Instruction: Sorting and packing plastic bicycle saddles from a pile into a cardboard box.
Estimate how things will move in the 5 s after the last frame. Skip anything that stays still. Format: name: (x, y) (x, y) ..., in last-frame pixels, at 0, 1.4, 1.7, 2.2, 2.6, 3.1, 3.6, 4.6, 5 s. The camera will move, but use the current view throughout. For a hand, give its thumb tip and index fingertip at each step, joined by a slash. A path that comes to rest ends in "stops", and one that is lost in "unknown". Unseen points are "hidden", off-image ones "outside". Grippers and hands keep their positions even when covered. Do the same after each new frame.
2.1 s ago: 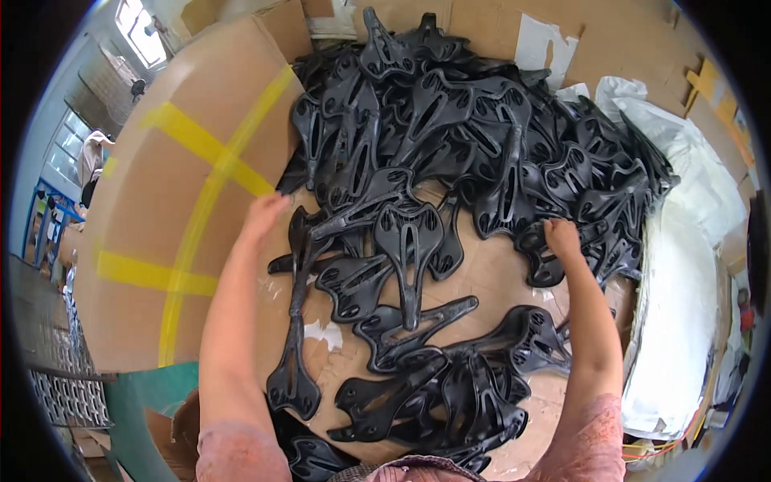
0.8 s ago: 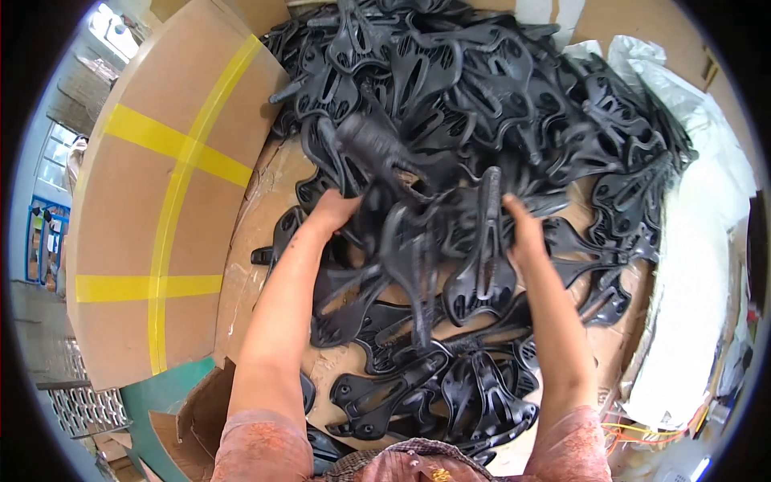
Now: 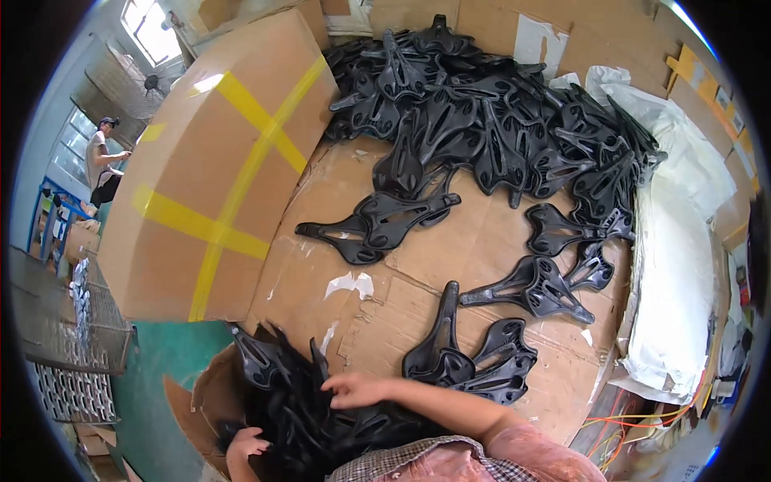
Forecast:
bunch of black saddles: (422, 139) (443, 163) (393, 216) (285, 356) hidden hidden hidden hidden hidden
bunch of black saddles: (578, 163) (578, 163) (578, 163) (578, 163) (578, 163) (556, 172) (550, 177) (544, 199) (456, 266)
left hand: (267, 447)/(264, 435) (398, 129)/(400, 130) (358, 199)/(364, 201) (263, 386)/(264, 377) (207, 360)/(191, 351) (477, 130)/(474, 143) (481, 114)/(483, 120) (501, 167)/(502, 164) (409, 265)/(418, 262)
right hand: (336, 405)/(325, 390) (470, 147)/(476, 137) (434, 194)/(439, 191) (327, 379)/(339, 369) (429, 329)/(422, 318) (627, 228)/(617, 232) (628, 176)/(625, 183) (583, 198)/(583, 193) (504, 245)/(504, 241)

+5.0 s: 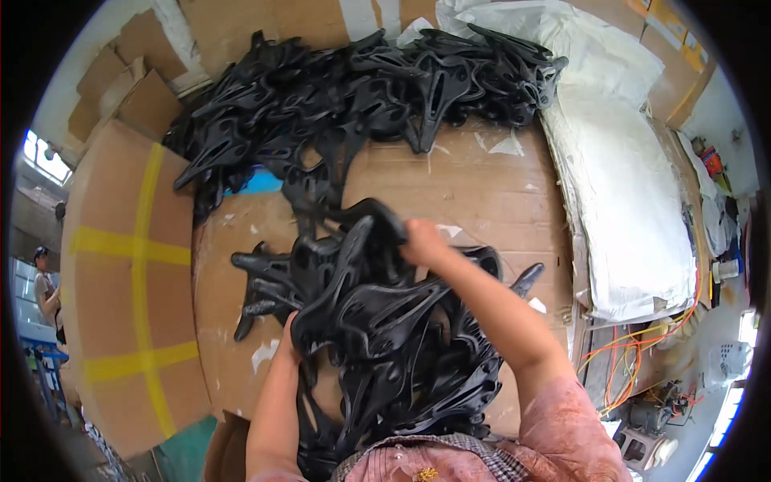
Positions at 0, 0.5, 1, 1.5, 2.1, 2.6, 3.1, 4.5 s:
bunch of black saddles: (355, 295) (247, 476) hidden hidden hidden hidden hidden hidden
bunch of black saddles: (410, 96) (410, 96) (410, 96) (412, 112) (428, 124) (375, 207) (268, 422) hidden
bunch of black saddles: hidden hidden hidden hidden hidden (403, 96) (403, 96) (387, 122)
left hand: (312, 310)/(323, 300) outside (287, 243)/(298, 237) (360, 106)/(367, 120) (377, 130)/(374, 128) (326, 243)/(326, 237) (274, 453)/(269, 439) (311, 93)/(317, 95)
right hand: (403, 247)/(403, 242) (275, 464)/(265, 454) (497, 159)/(487, 168) (482, 94)/(478, 103) (478, 116)/(477, 117) (417, 222)/(431, 215) (318, 407)/(316, 388) (464, 100)/(465, 103)

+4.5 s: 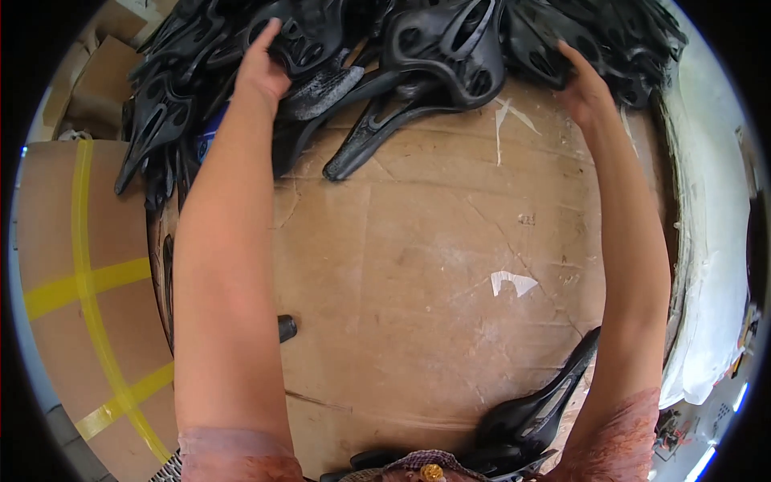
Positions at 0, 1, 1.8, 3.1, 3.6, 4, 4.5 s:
bunch of black saddles: (416, 54) (400, 101) (321, 302) hidden hidden hidden hidden
bunch of black saddles: hidden hidden (225, 117) (237, 130) (245, 147) (227, 157) (213, 296)
left hand: (272, 14)/(289, 17) (324, 12)/(355, 21) (253, 402)/(243, 373) (143, 184)/(152, 188) (152, 186)/(158, 187) (172, 160)/(175, 158) (210, 245)/(210, 242)
right hand: (558, 40)/(554, 46) (479, 28)/(456, 38) (327, 373)/(329, 353) (438, 3)/(459, 18) (378, 32)/(382, 35) (320, 84)/(320, 85) (262, 285)/(254, 269)

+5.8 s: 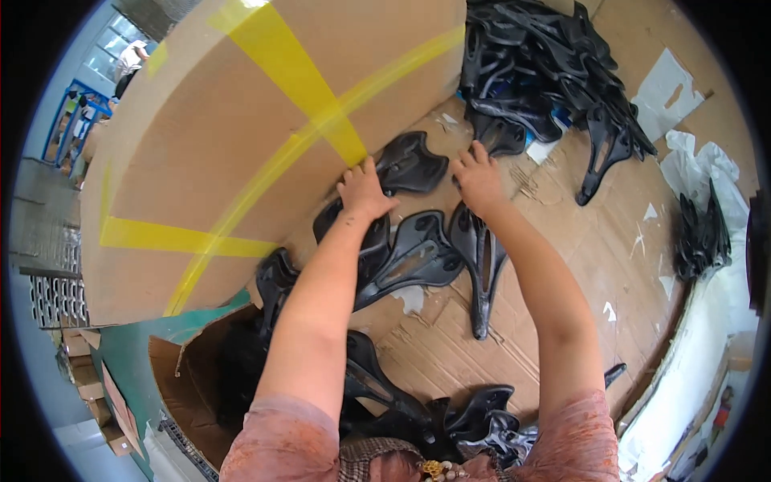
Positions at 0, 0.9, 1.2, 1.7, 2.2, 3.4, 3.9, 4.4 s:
open cardboard box: (235, 380) (235, 380) (235, 380) (235, 380) (235, 380) (235, 380) (260, 425) (260, 432)
bunch of black saddles: (410, 229) (338, 384) hidden hidden hidden hidden hidden hidden
bunch of black saddles: (482, 428) (482, 428) (482, 428) (388, 392) hidden hidden hidden hidden
black plastic saddle: hidden (580, 392) (580, 392) (580, 392) (578, 382) (554, 435) (558, 396) hidden
left hand: (394, 201)/(368, 160) (272, 425)/(256, 380) (397, 444)/(424, 417) (274, 414)/(275, 399) (400, 355)/(380, 308) (223, 391)/(208, 379) (217, 434)/(200, 424) (204, 435)/(192, 427)
right hand: (469, 185)/(459, 168) (396, 388)/(373, 361) (591, 422)/(601, 417) (422, 395)/(448, 367) (591, 384)/(607, 387) (466, 401)/(471, 385) (570, 387)/(589, 380) (336, 455)/(340, 434)

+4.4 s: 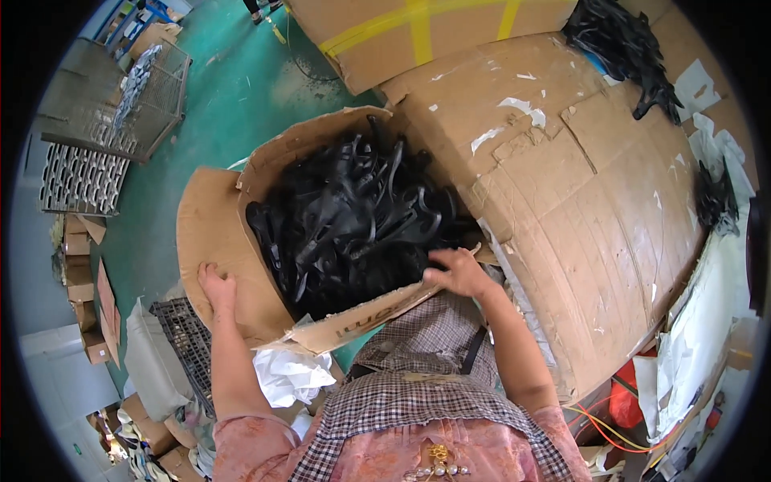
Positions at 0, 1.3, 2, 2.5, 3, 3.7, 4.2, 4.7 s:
open cardboard box: (343, 229) (282, 285) (304, 283) stops
left hand: (227, 275)/(214, 265) (214, 323)/(210, 324) (233, 336)/(217, 335) (441, 263)/(440, 244) (574, 342)/(571, 332) (628, 254)/(612, 249) (700, 163)/(680, 156) (703, 163)/(694, 173)
right hand: (429, 278)/(433, 254) (326, 376)/(329, 374) (377, 358)/(380, 351) (555, 443)/(553, 439) (646, 425)/(644, 423) (717, 301)/(711, 299) (730, 231)/(721, 231) (730, 219)/(723, 227)

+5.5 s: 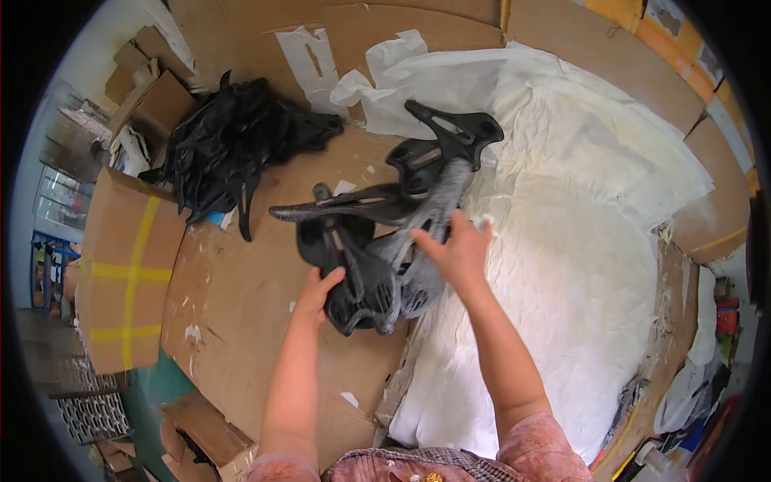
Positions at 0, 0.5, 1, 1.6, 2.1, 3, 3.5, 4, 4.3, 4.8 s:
bunch of black and grey saddles: (373, 259) (291, 396) (301, 400) (303, 399) (269, 410) outside (184, 481) (176, 455) hidden hidden
black plastic saddle: hidden (413, 273) (428, 258) (377, 253) hidden hidden hidden hidden hidden hidden
black plastic saddle: (419, 163) (419, 163) (419, 163) (419, 163) (459, 164) (176, 443) hidden hidden hidden hidden
black plastic saddle: hidden (348, 307) (348, 307) (348, 307) (348, 307) (348, 307) (348, 307) (348, 307) (348, 307) (360, 321)
black plastic saddle: (460, 130) (460, 130) (460, 130) (460, 130) (460, 130) (460, 130) (460, 130) (460, 130) (460, 130) (426, 160)
left hand: (342, 271)/(337, 260) (271, 411)/(272, 404) (280, 415)/(280, 409) (284, 420)/(280, 413) (257, 437)/(258, 429) outside outside (156, 479)/(165, 473) (220, 385)/(223, 382) (338, 340)/(332, 331)
right hand: (416, 236)/(448, 228) (329, 331)/(340, 326) (466, 250)/(469, 234) (423, 249)/(424, 244) (467, 157)/(472, 156) (180, 440)/(173, 428) (279, 398)/(275, 395) (398, 292)/(399, 284) (465, 190)/(471, 194) (441, 177)/(455, 195)

